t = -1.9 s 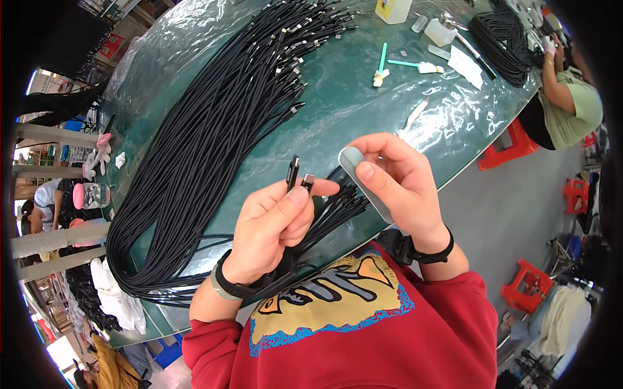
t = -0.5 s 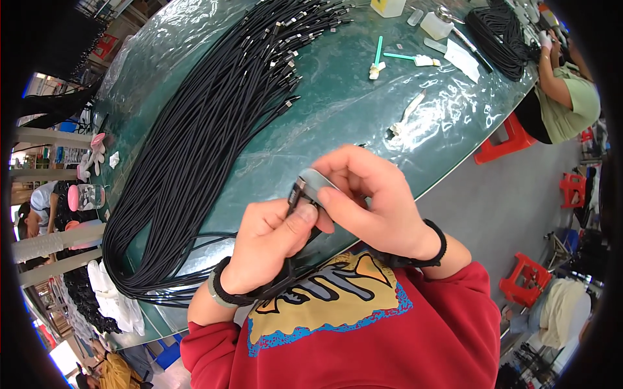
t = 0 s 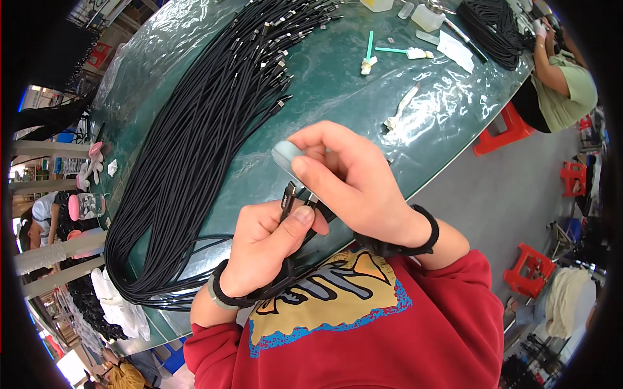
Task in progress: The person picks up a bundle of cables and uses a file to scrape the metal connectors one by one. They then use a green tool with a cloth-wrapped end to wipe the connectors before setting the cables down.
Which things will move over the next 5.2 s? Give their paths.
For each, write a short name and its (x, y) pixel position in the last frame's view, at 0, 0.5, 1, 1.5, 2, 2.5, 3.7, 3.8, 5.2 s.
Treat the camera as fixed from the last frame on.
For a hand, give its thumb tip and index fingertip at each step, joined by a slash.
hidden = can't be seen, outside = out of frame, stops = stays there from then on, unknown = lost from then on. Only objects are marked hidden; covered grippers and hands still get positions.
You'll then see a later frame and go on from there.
black cables with metal connectors: (297, 200) (307, 200) (315, 213) (309, 211) (305, 210) (294, 234) (286, 227) (311, 214) (286, 163)
gray buffing file: (297, 169) (340, 182) (305, 156) (312, 164) (351, 189) (316, 188) (274, 145) (292, 124) (419, 54)
left hand: (307, 209)/(319, 232) (297, 207)/(317, 214) (313, 222)/(326, 224) (303, 219)/(316, 223) (297, 220)/(313, 220) (312, 224)/(322, 220) (308, 223)/(324, 220) (308, 220)/(320, 221) (284, 166)/(300, 168)
right hand: (301, 165)/(292, 147) (339, 174)/(326, 156) (303, 153)/(296, 138) (304, 142)/(296, 133) (340, 176)/(337, 164) (303, 194)/(304, 171) (274, 154)/(279, 136) (288, 138)/(296, 121) (413, 64)/(420, 62)

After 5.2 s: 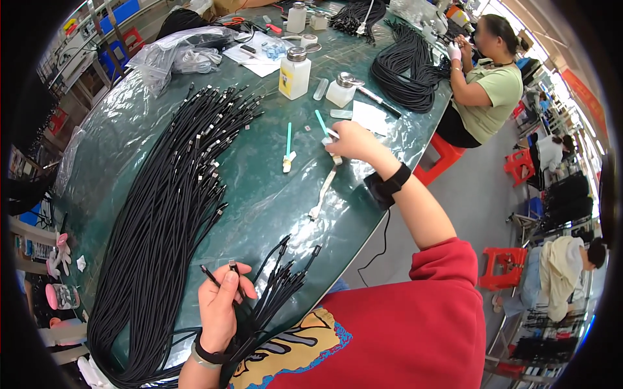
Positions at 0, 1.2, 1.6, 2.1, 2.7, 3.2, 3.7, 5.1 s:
black cables with metal connectors: (233, 268) (242, 291) (243, 291) (245, 293) (245, 295) (244, 298) (244, 293) (236, 272)
gray buffing file: (333, 134) (278, 270) (276, 272) (271, 282) (268, 282) (269, 281) (276, 219) (362, 56)
green stick with small cloth tip: (288, 147) (268, 253) (267, 252) (263, 260) (260, 257) (257, 253) (265, 208) (358, 49)
left hand: (231, 272)/(245, 270) (239, 300)/(258, 294) (240, 299)/(257, 293) (240, 300)/(258, 292) (241, 302)/(257, 293) (241, 304)/(258, 297) (241, 299)/(258, 295) (233, 275)/(250, 268)
right hand: (329, 146)/(335, 142) (253, 281)/(250, 269) (252, 281)/(248, 270) (254, 286)/(250, 272) (253, 286)/(250, 275) (249, 286)/(246, 274) (263, 241)/(266, 230) (336, 65)/(341, 66)

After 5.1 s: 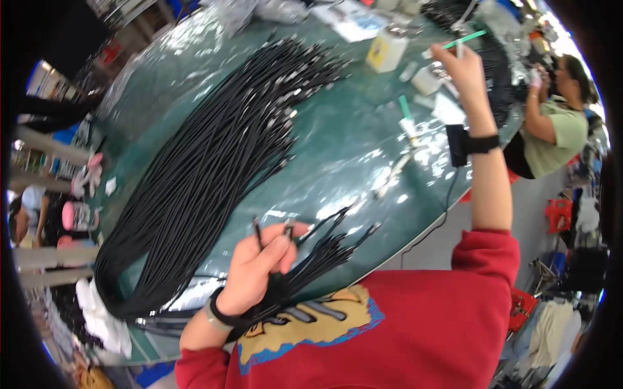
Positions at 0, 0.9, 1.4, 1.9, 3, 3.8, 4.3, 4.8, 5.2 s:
black cables with metal connectors: (287, 231) (288, 255) (292, 257) hidden (293, 253) (291, 252) (290, 251) (289, 249) (289, 246)
gray buffing file: (459, 51) (345, 226) (333, 230) (334, 232) (372, 198) (340, 236) (354, 225) (359, 236) (354, 229)
green stick with small cloth tip: (456, 43) (336, 201) (325, 197) (322, 199) (359, 179) (337, 203) (351, 200) (355, 211) (350, 205)
left hand: (285, 234)/(302, 230) (282, 266)/(305, 252) (287, 266)/(307, 254) unknown
right hand: (433, 51)/(436, 53) (306, 245)/(308, 231) (304, 243)/(305, 231) (305, 240)/(307, 227) (326, 222)/(329, 205) (306, 241)/(309, 230) (312, 236)/(318, 223) (310, 245)/(316, 237) (313, 236)/(320, 226)

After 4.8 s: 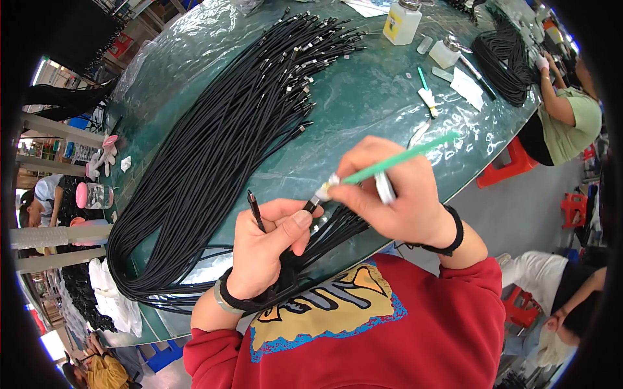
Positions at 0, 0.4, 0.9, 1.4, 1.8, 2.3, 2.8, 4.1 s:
black cables with metal connectors: (310, 206) (309, 205) (312, 204) (312, 180) (297, 167) (303, 167) (303, 167) (307, 165)
gray buffing file: (385, 187) (379, 180) (363, 144) (434, 86) (442, 11) outside outside (417, 7)
green stick with small cloth tip: (380, 167) (374, 161) (358, 122) (334, 131) stops
green stick with large cloth wrap: (425, 90) (425, 90) (425, 90) (428, 88) (433, 5) outside outside (407, 4)
left hand: (307, 220)/(315, 212) (309, 217)/(310, 206) (314, 213)/(315, 202) (306, 187)/(322, 185) (297, 177)/(308, 172) (302, 176)/(313, 172) (303, 177)/(314, 172) (307, 175)/(320, 170)
right hand: (333, 198)/(339, 186) (336, 188)/(344, 175) (339, 159)/(346, 145) (433, 103)/(440, 99) (420, 23)/(425, 27) outside outside (411, 6)/outside

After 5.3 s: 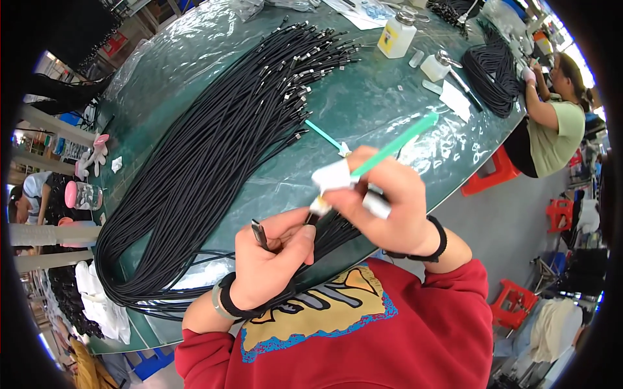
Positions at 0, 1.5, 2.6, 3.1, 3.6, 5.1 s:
black cables with metal connectors: (311, 220) (306, 199) (309, 203) stops
gray buffing file: (377, 203) (380, 201) (369, 185) (385, 191) (388, 181) (381, 191)
green stick with large cloth wrap: (360, 172) (366, 169) (354, 151) (371, 161) (375, 149) (369, 161)
left hand: (307, 231)/(316, 209) (299, 209)/(312, 211) (302, 212)/(314, 214) (298, 210)/(314, 225) (305, 214)/(317, 221) (308, 213)/(317, 219)
right hand: (338, 189)/(336, 174) (337, 190)/(340, 173) (331, 176)/(335, 161) (340, 182)/(343, 163) (344, 178)/(350, 161) (345, 184)/(348, 171)

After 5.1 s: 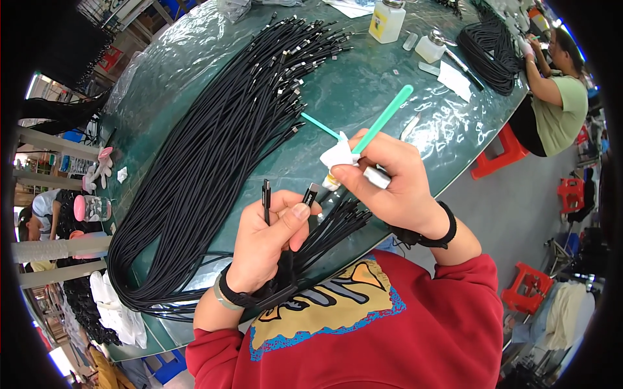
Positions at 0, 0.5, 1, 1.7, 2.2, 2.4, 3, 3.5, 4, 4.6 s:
black cables with metal connectors: (309, 197) (316, 184) (316, 192) (323, 195) (321, 202) (320, 201) (316, 201) (310, 189) (312, 191) (308, 195)
gray buffing file: (377, 176) (412, 154) (422, 160) (394, 182) (384, 170) (368, 182) (374, 191) (392, 175) (370, 176) (370, 198)
green stick with large cloth wrap: (361, 146) (398, 125) (405, 135) (379, 153) (372, 137) (354, 149) (358, 157) (377, 143) (359, 142) (356, 166)
left hand: (304, 205)/(315, 210) (329, 188)/(336, 182) (327, 201)/(337, 177) (318, 205)/(333, 187) (314, 209)/(331, 193) (315, 209)/(332, 194) (312, 209)/(327, 194) (301, 193)/(321, 201) (302, 195)/(322, 205) (296, 194)/(317, 209)
right hand: (339, 172)/(341, 158) (369, 147)/(377, 138) (379, 154)/(379, 142) (349, 178)/(354, 166) (343, 166)/(348, 153) (333, 175)/(337, 162) (342, 167)/(345, 155) (351, 166)/(353, 155) (335, 164)/(339, 149) (338, 176)/(340, 162)

